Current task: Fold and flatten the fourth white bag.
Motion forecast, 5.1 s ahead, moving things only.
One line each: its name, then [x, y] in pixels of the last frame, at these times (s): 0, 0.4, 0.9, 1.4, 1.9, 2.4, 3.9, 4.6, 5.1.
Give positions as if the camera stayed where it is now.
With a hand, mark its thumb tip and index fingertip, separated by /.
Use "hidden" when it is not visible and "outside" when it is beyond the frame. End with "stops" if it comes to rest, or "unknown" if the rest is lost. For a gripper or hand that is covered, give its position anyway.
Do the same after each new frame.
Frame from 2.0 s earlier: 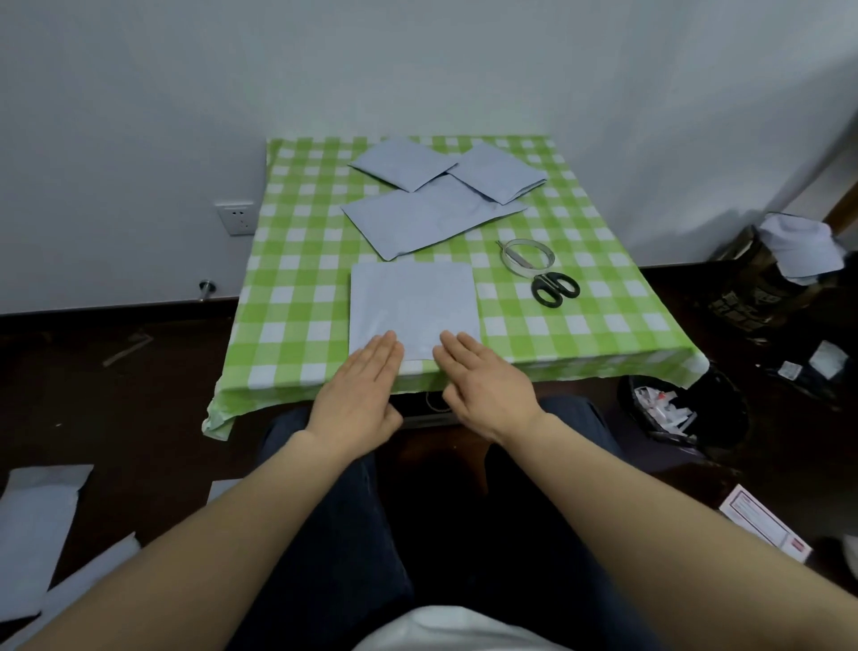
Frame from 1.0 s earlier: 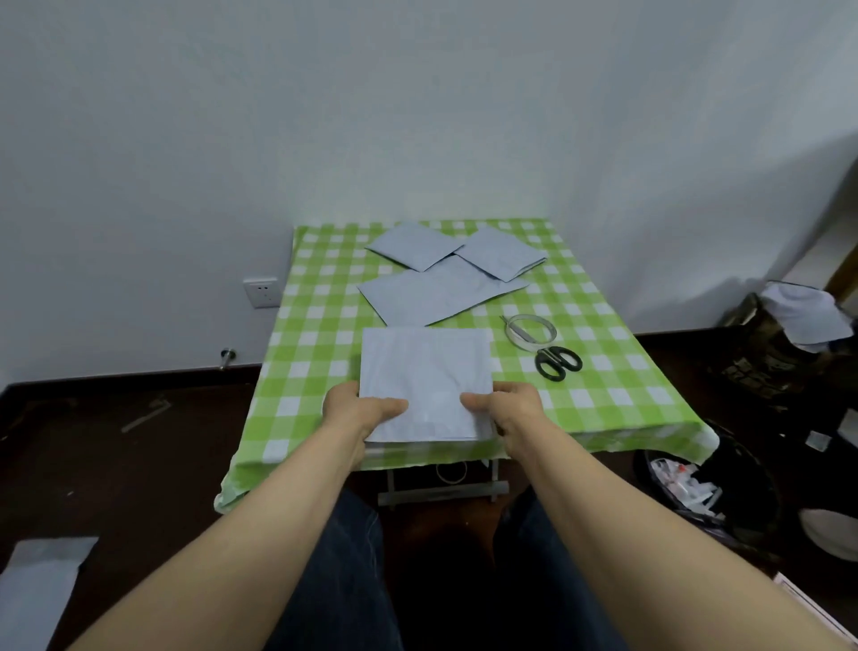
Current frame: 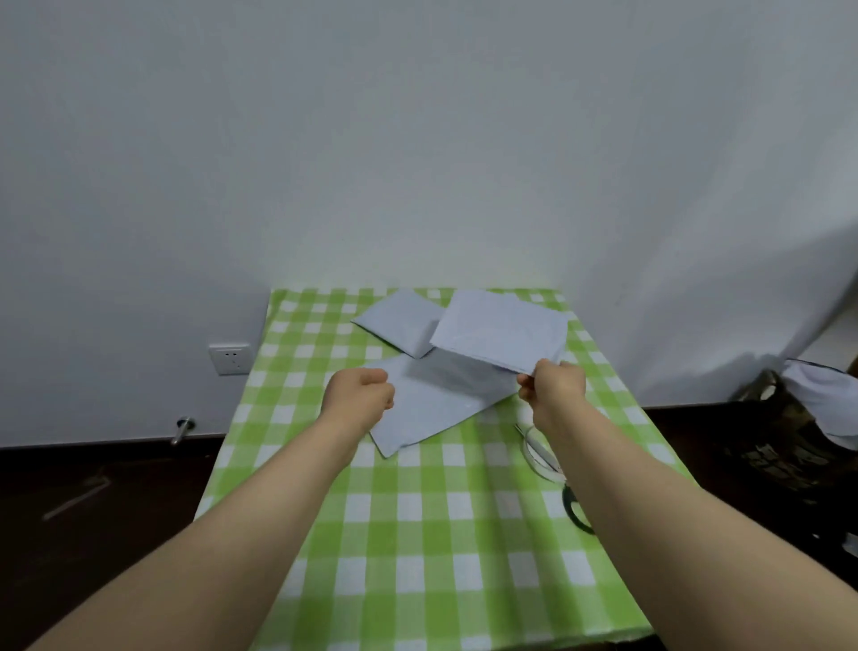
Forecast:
folded white mailer bag: [500, 330] [456, 327] stops
white mailer bag with long flap: [442, 389] [442, 389] [417, 385] [383, 407] [379, 372] [396, 436] [407, 518] [406, 526] [403, 494]
left hand: [388, 393]/[385, 376] [379, 415]/[373, 383] [383, 429]/[379, 378] [335, 427]/[353, 411] [329, 413]/[336, 401] [320, 396]/[322, 405] [289, 393]/[255, 348] [360, 490]/[361, 473] [329, 494]/[340, 482]
right hand: [540, 375]/[533, 364] [460, 405]/[450, 365] [414, 425]/[413, 424] [436, 418]/[419, 393] [449, 381]/[463, 365] [457, 409]/[478, 430] [446, 441]/[443, 450] [443, 474]/[443, 456] [466, 473]/[449, 457]

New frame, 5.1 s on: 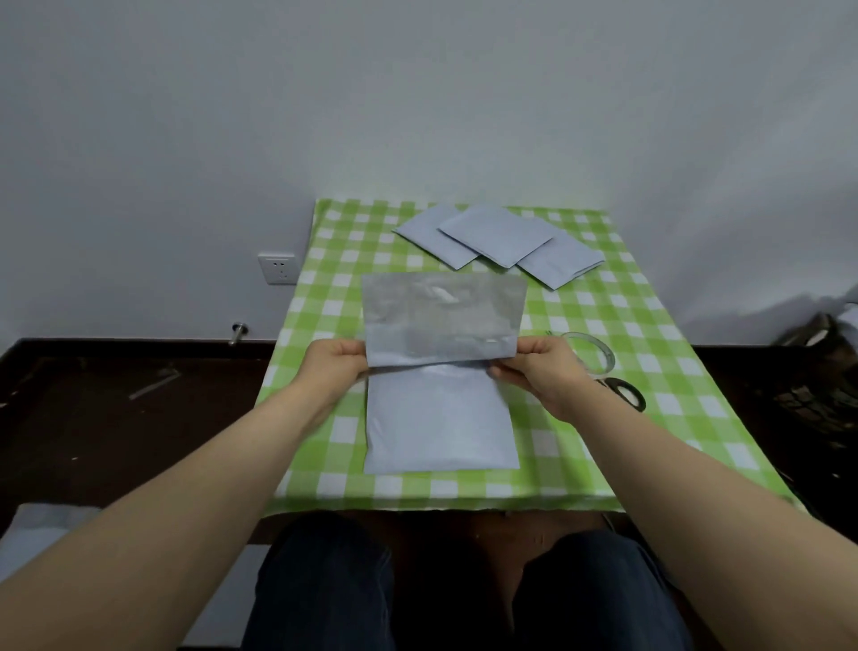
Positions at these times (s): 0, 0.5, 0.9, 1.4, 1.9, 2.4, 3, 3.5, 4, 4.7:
white mailer bag with long flap: [441, 375] [439, 406] stops
left hand: [376, 368]/[386, 357] [386, 360]/[380, 380] [398, 403]/[390, 399] [401, 418]/[378, 415] [397, 419]/[377, 421] [469, 449]/[478, 421] [447, 478]/[459, 464] [458, 489]/[458, 473] [466, 485]/[476, 443] [381, 455]/[370, 459]
right hand: [498, 363]/[484, 349] [469, 371]/[478, 382] [494, 386]/[512, 387] [494, 433]/[540, 431] [492, 437]/[531, 437] [492, 439]/[530, 437] [496, 440]/[523, 442] [517, 440]/[489, 394] [498, 489]/[476, 451] [490, 473]/[472, 446]

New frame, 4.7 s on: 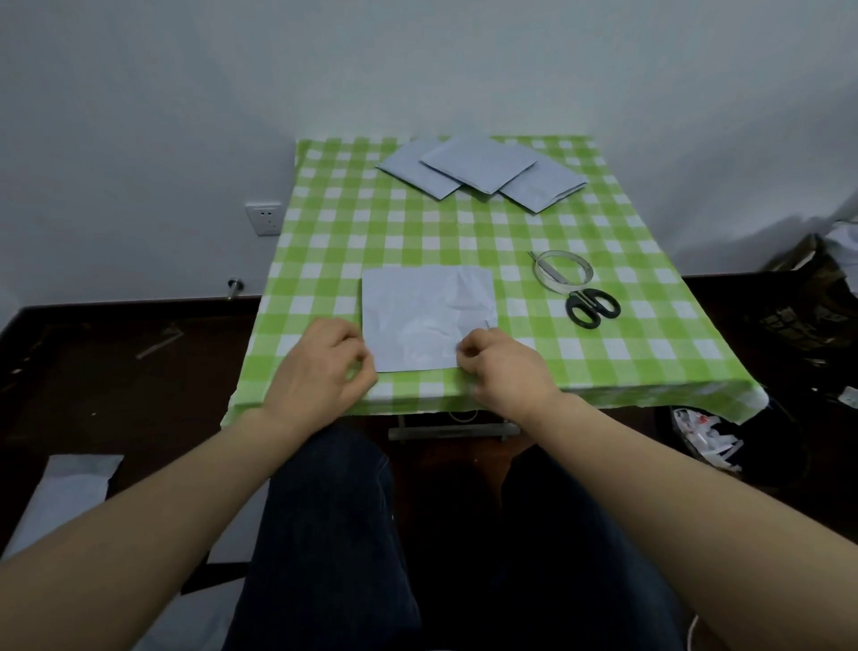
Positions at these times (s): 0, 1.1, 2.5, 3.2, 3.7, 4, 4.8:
left hand: [371, 358]/[362, 365] [462, 385]/[461, 353] [430, 320]/[413, 275] [431, 311]/[417, 273] [428, 316]/[416, 277] [425, 315]/[414, 275] [424, 294]/[417, 263]
right hand: [474, 375]/[458, 354] [466, 259]/[501, 267] [474, 338]/[456, 299] [470, 332]/[456, 301] [442, 297]/[437, 273] [419, 286]/[429, 269] [441, 293]/[444, 270]

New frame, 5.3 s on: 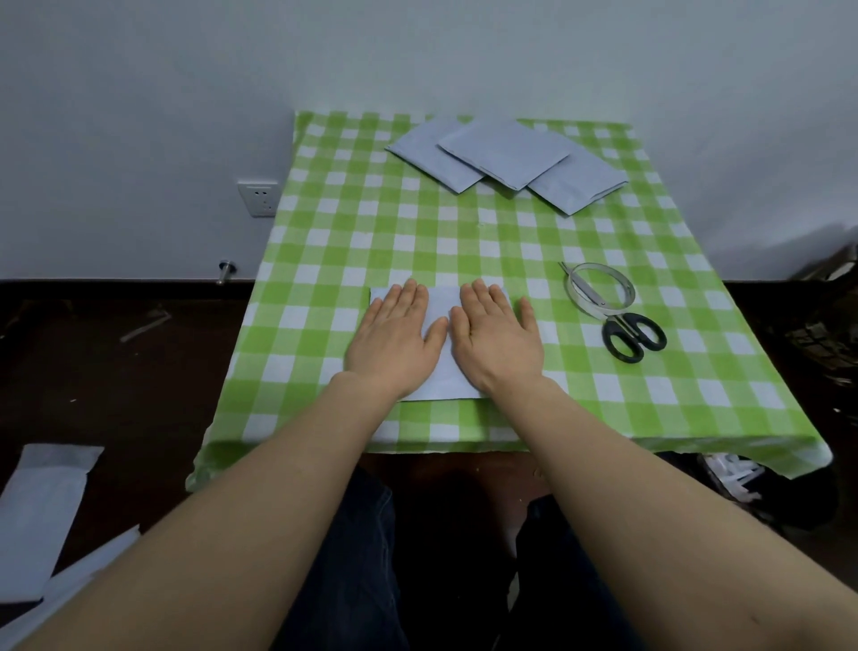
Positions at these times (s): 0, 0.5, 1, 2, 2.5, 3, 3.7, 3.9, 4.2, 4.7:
left hand: [439, 315]/[418, 279] [438, 317]/[398, 278] [439, 317]/[397, 276] [428, 313]/[392, 269] [435, 315]/[420, 279] [429, 318]/[398, 278] [432, 318]/[399, 278] [431, 310]/[405, 270] [448, 324]/[436, 280] [446, 326]/[424, 286]
right hand: [460, 309]/[468, 282] [460, 310]/[473, 282] [464, 309]/[473, 281] [507, 297]/[525, 273] [458, 310]/[464, 281] [460, 307]/[477, 280] [479, 308]/[489, 278] [501, 301]/[515, 271] [471, 320]/[477, 285] [473, 320]/[479, 290]

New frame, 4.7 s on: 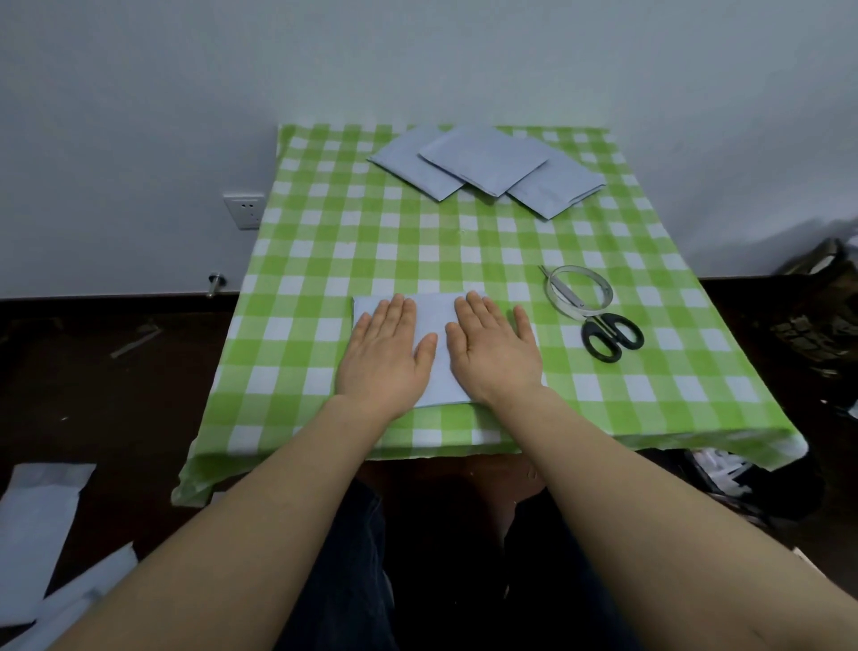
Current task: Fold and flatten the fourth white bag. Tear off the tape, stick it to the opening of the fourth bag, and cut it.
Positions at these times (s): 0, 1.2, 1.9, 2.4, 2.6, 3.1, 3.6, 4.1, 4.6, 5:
white mailer bag with long flap: [437, 349] [435, 348] [427, 350] [425, 358] stops
thin roll of tape: [578, 291] [563, 276] [568, 323] [568, 323] [568, 323] [568, 323] [568, 323] [567, 308] [556, 303] [530, 298]
left hand: [428, 332]/[405, 293] [469, 314]/[464, 266] [417, 379]/[423, 335] [369, 308]/[352, 301] [370, 304]/[333, 285] [383, 328]/[402, 296] [390, 337]/[389, 307] [452, 359]/[443, 316] [496, 360]/[489, 323] [479, 298]/[493, 320]
right hand: [454, 325]/[461, 295] [557, 296]/[553, 289] [484, 398]/[470, 352] [480, 307]/[494, 322] [482, 305]/[494, 319] [490, 297]/[492, 271] [516, 317]/[505, 287] [558, 326]/[553, 322] [530, 327]/[531, 315] [503, 332]/[502, 318]

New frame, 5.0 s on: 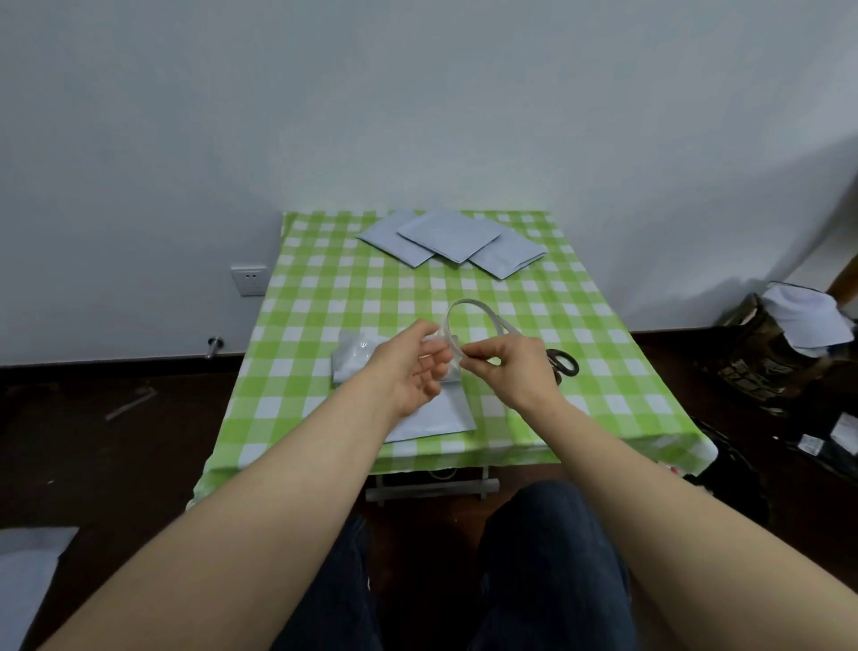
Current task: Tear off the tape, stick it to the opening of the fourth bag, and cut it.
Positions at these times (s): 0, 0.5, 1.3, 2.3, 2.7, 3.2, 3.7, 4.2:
thin roll of tape: [475, 329] [447, 329] [480, 337] [458, 345] hidden hidden hidden hidden
left hand: [440, 331]/[451, 348] [440, 315]/[439, 322] [393, 332]/[392, 324] [342, 345]/[338, 340] stops
right hand: [460, 358]/[459, 349] [490, 309]/[487, 292] [471, 316]/[467, 330] [449, 338]/[453, 346] [444, 337]/[447, 345] [445, 334]/[451, 343] stops

